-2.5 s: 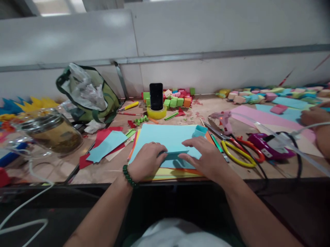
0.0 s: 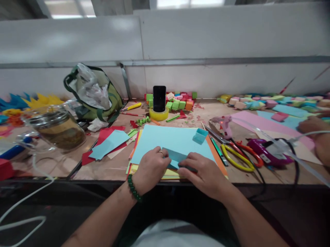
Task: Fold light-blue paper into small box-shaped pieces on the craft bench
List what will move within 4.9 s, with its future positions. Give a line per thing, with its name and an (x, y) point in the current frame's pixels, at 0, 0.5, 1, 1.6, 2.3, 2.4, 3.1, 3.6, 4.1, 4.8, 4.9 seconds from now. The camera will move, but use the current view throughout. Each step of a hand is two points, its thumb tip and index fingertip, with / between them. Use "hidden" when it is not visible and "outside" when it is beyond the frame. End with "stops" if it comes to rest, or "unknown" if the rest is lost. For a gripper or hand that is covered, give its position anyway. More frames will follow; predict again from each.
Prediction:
light-blue folded paper piece: (175, 158) (176, 161) (180, 160) (180, 165) (179, 159) (178, 157) (176, 154) (175, 153) (173, 154) (186, 151) (186, 154)
left hand: (166, 163)/(168, 165) (165, 165)/(171, 166) (164, 167)/(177, 161) (163, 168)/(176, 168) (174, 168)/(174, 168) (169, 164)/(172, 163) (169, 164)/(174, 165) (166, 166)/(172, 167) (163, 166)/(169, 168) (174, 158)/(178, 160) (173, 157)/(176, 161)
right hand: (180, 166)/(179, 165) (181, 159)/(180, 150) (190, 157)/(183, 149) (198, 170)/(186, 168) (187, 165)/(185, 167) (190, 163)/(189, 166) (180, 159)/(187, 149) (183, 156)/(187, 147) (184, 150)/(183, 147) (196, 160)/(193, 139) (196, 160)/(193, 140)

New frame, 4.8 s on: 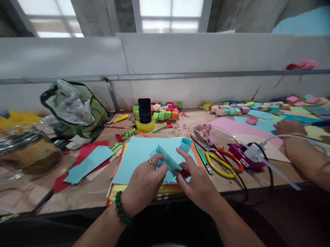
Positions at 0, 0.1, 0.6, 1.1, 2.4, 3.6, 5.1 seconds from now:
light-blue folded paper piece: (170, 164) (169, 167) (170, 171) (163, 176) (156, 170) (162, 169) (164, 189)
left hand: (158, 173)/(162, 174) (157, 172)/(160, 176) (169, 190)/(175, 166) (146, 183)/(158, 184) (152, 191)/(155, 175) (156, 176)/(153, 164) (151, 191)/(150, 188)
right hand: (179, 173)/(175, 151) (179, 172)/(176, 151) (179, 170)/(180, 148) (179, 180)/(170, 176) (162, 177)/(163, 180) (171, 171)/(173, 164) (175, 187)/(167, 186)

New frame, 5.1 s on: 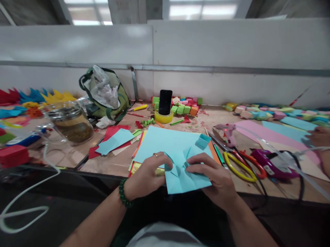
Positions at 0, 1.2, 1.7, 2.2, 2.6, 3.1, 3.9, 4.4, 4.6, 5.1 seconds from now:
light-blue folded paper piece: (183, 174) (179, 172) (179, 173) (175, 164) (173, 163) (175, 157) (175, 157) (174, 159) (175, 161) (173, 167)
left hand: (169, 174)/(170, 171) (170, 175)/(166, 171) (172, 179)/(174, 172) (167, 173)/(167, 174) (170, 169)/(167, 170) (171, 161)/(163, 143) (171, 158)/(168, 164) (171, 161)/(169, 165) (170, 162)/(168, 168) (167, 157)/(166, 165)
right hand: (193, 175)/(187, 172) (191, 177)/(180, 172) (189, 177)/(180, 172) (189, 175)/(180, 172) (182, 172)/(183, 176) (179, 164)/(181, 156) (181, 165)/(179, 155) (179, 166)/(178, 162) (180, 169)/(180, 164) (183, 173)/(176, 164)

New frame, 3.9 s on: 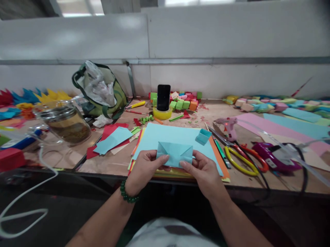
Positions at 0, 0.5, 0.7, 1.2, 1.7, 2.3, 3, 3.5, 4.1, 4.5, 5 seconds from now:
light-blue folded paper piece: (175, 154) (174, 156) (175, 158) (173, 164) (171, 166) (172, 164) (179, 174) (182, 179) (183, 180) (187, 181) (183, 187)
left hand: (171, 156)/(168, 162) (171, 158)/(169, 162) (170, 159)/(168, 165) (167, 155)/(166, 162) (162, 149)/(164, 164) (170, 157)/(174, 157) (175, 166)/(176, 177) (182, 174)/(186, 175) (182, 174)/(186, 182) (173, 171)/(173, 183) (175, 177)/(164, 189)
right hand: (181, 162)/(180, 152) (180, 163)/(178, 159) (180, 166)/(180, 161) (183, 170)/(176, 161) (187, 177)/(176, 169) (184, 182)/(174, 172) (174, 182)/(175, 182) (178, 177)/(174, 181) (177, 179)/(174, 182) (179, 176)/(181, 185) (174, 187)/(176, 192)

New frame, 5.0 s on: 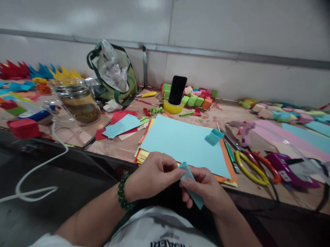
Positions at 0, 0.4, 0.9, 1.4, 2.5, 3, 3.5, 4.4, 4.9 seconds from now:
light-blue folded paper piece: (191, 183) (191, 190) (193, 190) (191, 192) (186, 197) (187, 196) (188, 193) (178, 177) (180, 177)
left hand: (185, 172)/(172, 182) (188, 175)/(172, 183) (190, 177)/(182, 189) (182, 179)/(189, 191) (171, 185)/(174, 196) (175, 183)/(173, 193) (182, 187)/(171, 191) (184, 187)/(178, 191) (185, 187)/(182, 188)
right hand: (181, 181)/(182, 187) (176, 188)/(178, 193) (181, 189)/(178, 193) (185, 191)/(180, 196) (178, 201)/(177, 203) (176, 199)/(175, 202) (175, 193)/(179, 200) (183, 181)/(183, 187) (192, 180)/(186, 179)

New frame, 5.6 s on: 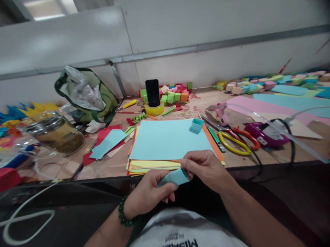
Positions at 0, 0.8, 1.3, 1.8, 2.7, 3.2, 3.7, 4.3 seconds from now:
light-blue folded paper piece: (174, 179) (174, 149) stops
left hand: (179, 185)/(178, 189) (170, 149)/(165, 156) (164, 152)/(164, 144) (163, 155)/(170, 158) (173, 158)/(171, 151) (173, 158)/(172, 152) (174, 163)/(172, 153) (172, 166)/(171, 155)
right hand: (179, 161)/(185, 174) (180, 137)/(182, 139) (182, 142)/(182, 141) (183, 143)/(186, 141) (171, 145)/(183, 144) (178, 143)/(188, 144) (174, 138)/(182, 142) (180, 142)/(185, 143)

